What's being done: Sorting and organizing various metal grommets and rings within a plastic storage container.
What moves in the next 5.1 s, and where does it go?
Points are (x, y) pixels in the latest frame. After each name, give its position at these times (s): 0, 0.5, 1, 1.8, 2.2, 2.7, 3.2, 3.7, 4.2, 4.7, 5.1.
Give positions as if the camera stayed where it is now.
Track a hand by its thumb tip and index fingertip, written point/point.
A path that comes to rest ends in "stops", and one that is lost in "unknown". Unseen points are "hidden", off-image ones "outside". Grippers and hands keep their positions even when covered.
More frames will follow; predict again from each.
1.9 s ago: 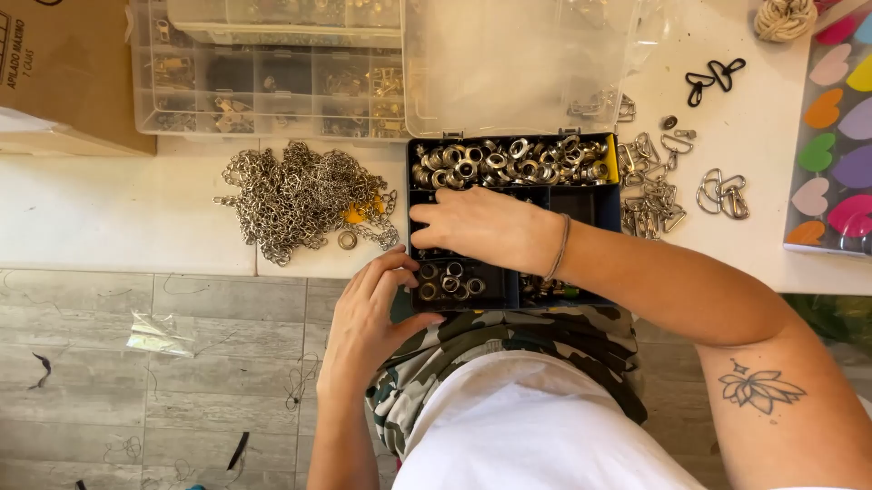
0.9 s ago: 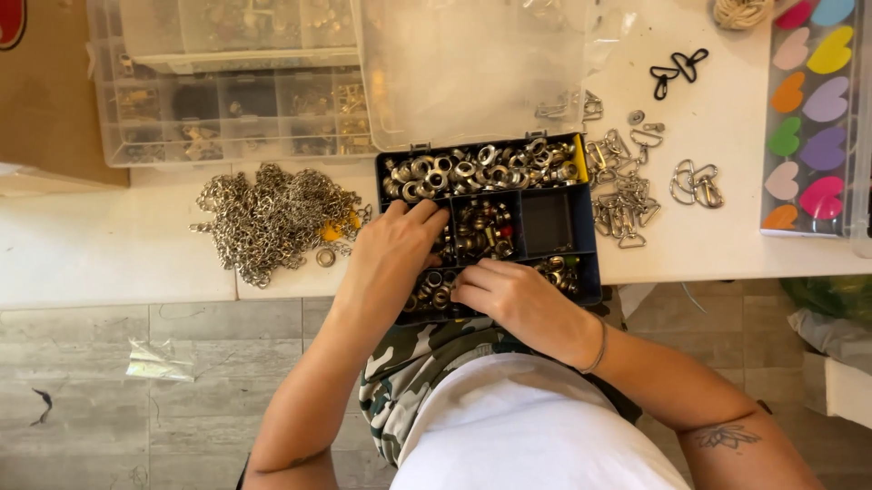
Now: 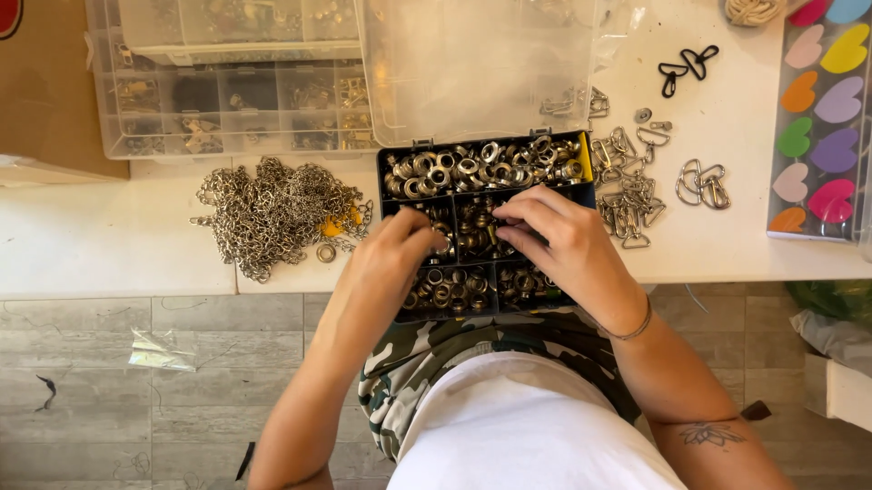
dark compartment box with clear lid: (489, 225) (489, 225) (496, 217) (505, 207) (508, 206) (508, 206) (507, 206) (515, 207) (514, 204) (526, 195) (527, 196)
bunch of silver grommets: hidden hidden hidden (429, 230) (433, 231) (434, 269) (455, 276) (455, 276) (455, 276) hidden hidden
bunch of silver grommets: hidden hidden hidden hidden hidden (438, 214) (440, 219) (442, 223) (443, 227) (449, 259) (465, 266)
left hand: (421, 248)/(439, 252) (435, 314)/(433, 301) (441, 302)/(435, 313) (454, 297)/(445, 296) (449, 299)/(423, 273) (415, 280)/(412, 237) (392, 207)/(392, 183) (407, 225)/(401, 187) (409, 215)/(403, 176) (418, 198)/(413, 160) (417, 202)/(415, 164)
right hand: (500, 227)/(497, 215) (428, 249)/(413, 248) (440, 222)/(408, 237) (441, 209)/(419, 219) (454, 218)/(438, 232) (464, 278)/(445, 277) (444, 229)/(424, 221) (439, 225)/(439, 226) (468, 228)/(450, 224) (482, 279)/(458, 273) (429, 219)/(433, 194)

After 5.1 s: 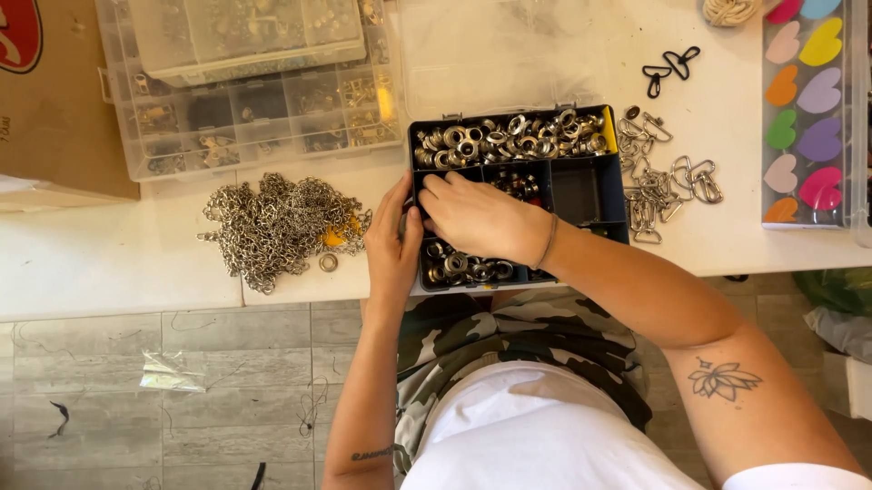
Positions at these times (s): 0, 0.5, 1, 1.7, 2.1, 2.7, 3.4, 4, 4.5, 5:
bunch of silver grommets: hidden hidden hidden (445, 210) (445, 210) (435, 224) (443, 234) (467, 265) stops
left hand: (413, 207)/(410, 171) (414, 210)/(411, 172) (402, 206)/(410, 172) (401, 207)/(410, 173) (400, 210)/(410, 175) (401, 214)/(410, 175) (400, 209)/(409, 176) stops
right hand: (426, 224)/(429, 200) (423, 226)/(435, 219) (414, 212)/(443, 227) (434, 254)/(436, 256) (484, 214)/(465, 205) (452, 217)/(439, 210) (448, 248)/(432, 233) (471, 222)/(461, 216) (459, 218)/(438, 213) (446, 228)/(429, 227)

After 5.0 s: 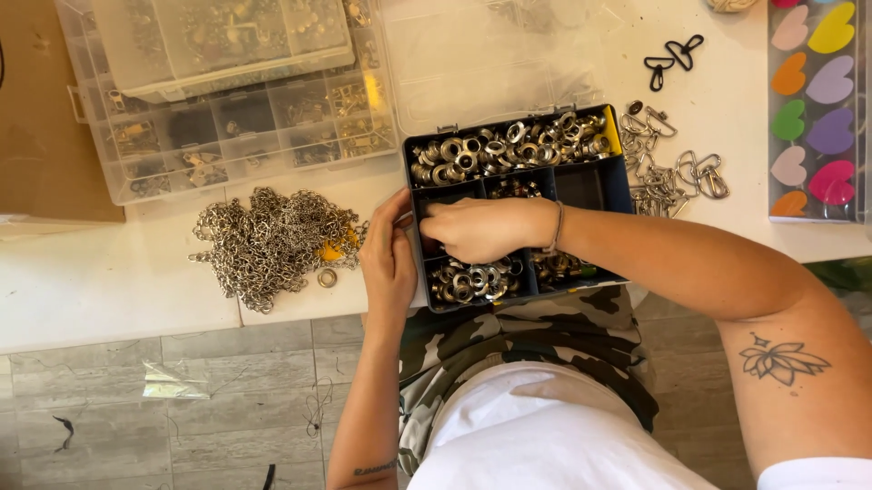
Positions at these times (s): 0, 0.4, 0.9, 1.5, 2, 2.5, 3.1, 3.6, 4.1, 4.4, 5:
round brass button: hidden hidden hidden hidden (523, 216) (567, 213) (606, 204) (547, 247) (495, 262) (483, 266) (463, 270)
silver grommet: hidden hidden hidden hidden hidden (573, 213) (606, 204) (550, 245) (500, 261) (501, 262) (486, 263)
left hand: (392, 230)/(407, 192) (395, 226)/(407, 195) (399, 228)/(404, 191) (504, 316)/(479, 297) (509, 244)/(504, 197) (508, 256)/(519, 245) (520, 278)/(520, 262) (545, 265)/(539, 227) (489, 268)/(484, 242) (473, 270)/(470, 243) (449, 266)/(449, 249)
right hand: (446, 242)/(428, 239) (445, 267)/(437, 253) (506, 279)/(496, 271) (523, 223)/(506, 215) (535, 217)/(530, 211) (575, 206)/(551, 185) (606, 225)/(619, 183) (546, 250)/(551, 238) (501, 279)/(508, 254) (501, 275)/(503, 262) (490, 276)/(491, 265)

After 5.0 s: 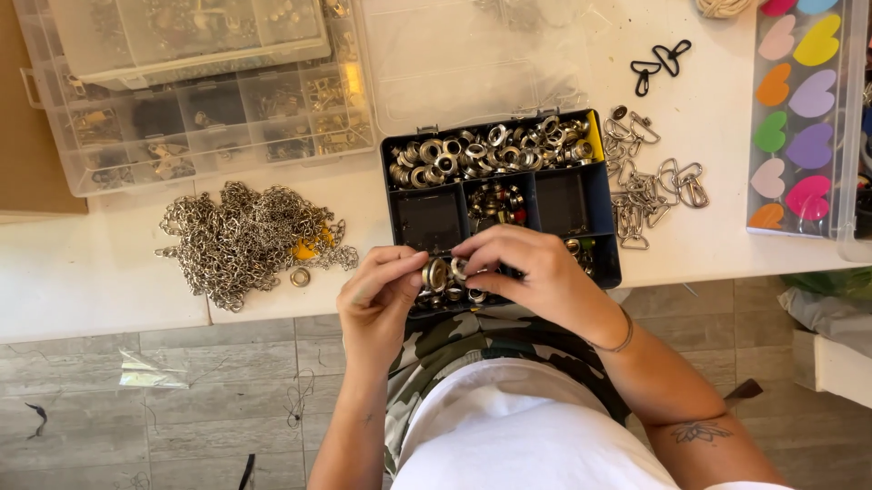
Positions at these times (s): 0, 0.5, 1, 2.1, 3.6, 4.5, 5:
round brass button: (436, 275) (451, 263) (674, 135) (607, 82) (573, 206) stops
left hand: (422, 271)/(423, 254) (438, 264)/(437, 247) (476, 213)/(489, 180) (461, 202)/(474, 185) (412, 220)/(399, 219) (397, 228)/(386, 231) (385, 214)/(386, 225)
right hand: (464, 282)/(465, 272) (478, 269)/(478, 237) (668, 136)/(705, 131) (623, 84)/(624, 54) (639, 98)/(635, 82) (621, 121)/(619, 120) (587, 192)/(580, 196)

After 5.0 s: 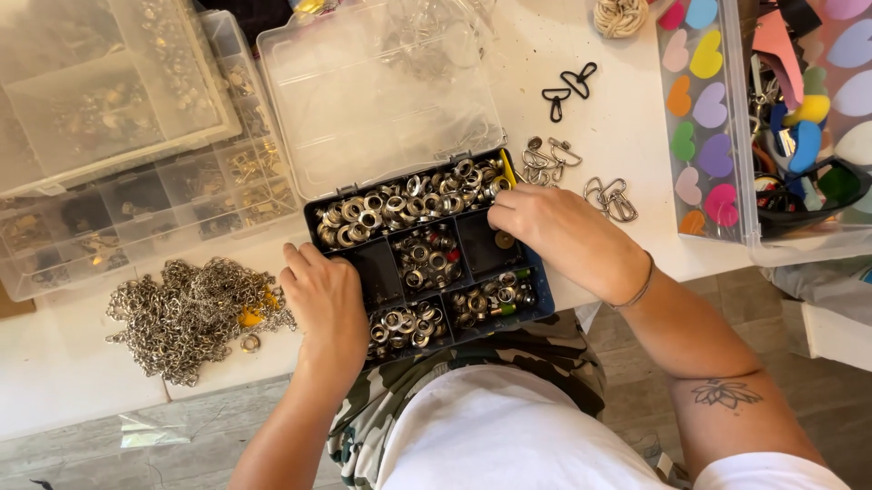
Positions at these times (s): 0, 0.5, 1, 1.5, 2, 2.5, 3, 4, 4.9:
small cluster of silver grommets: hidden hidden hidden hidden (405, 291) (396, 332) (409, 329) hidden hidden
left hand: (325, 271)/(329, 279) (328, 269)/(324, 276) (341, 300)/(341, 301) (326, 296)/(321, 300) (310, 287)/(302, 279) (338, 332)/(288, 311) (286, 317)/(239, 298) (354, 314)/(340, 290) (356, 315)/(357, 296)
right hand: (508, 229)/(502, 233) (523, 274)/(526, 278) (460, 249)/(429, 250) (419, 260)/(414, 261) (409, 304)/(401, 284) (405, 331)/(389, 329) (427, 324)/(413, 323) (407, 289)/(404, 282) (440, 255)/(424, 252)

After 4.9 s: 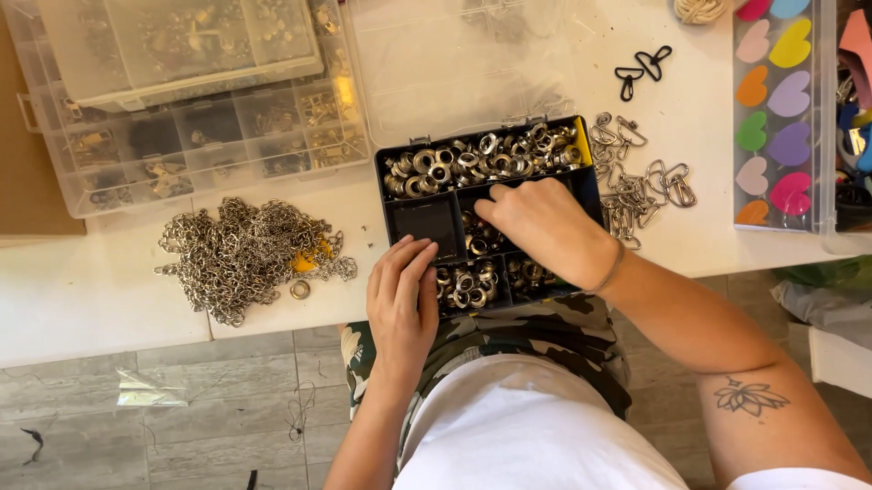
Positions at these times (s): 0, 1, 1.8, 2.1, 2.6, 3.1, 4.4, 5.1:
red bead: (514, 221) (514, 221) hidden hidden hidden hidden (538, 186) (567, 201)
left hand: (429, 263)/(436, 242) (479, 291)/(484, 256) (446, 283)/(470, 259) (447, 285)/(471, 261) (450, 287)/(474, 267) (438, 287)/(465, 260) (459, 280)/(486, 263) (492, 230)/(507, 233)
right hand: (508, 218)/(491, 214) (496, 303)/(485, 262) (500, 224)/(514, 230) (513, 218)/(514, 224) (511, 213)/(493, 210) (482, 204)/(487, 209) (539, 198)/(529, 181) (613, 207)/(602, 186)

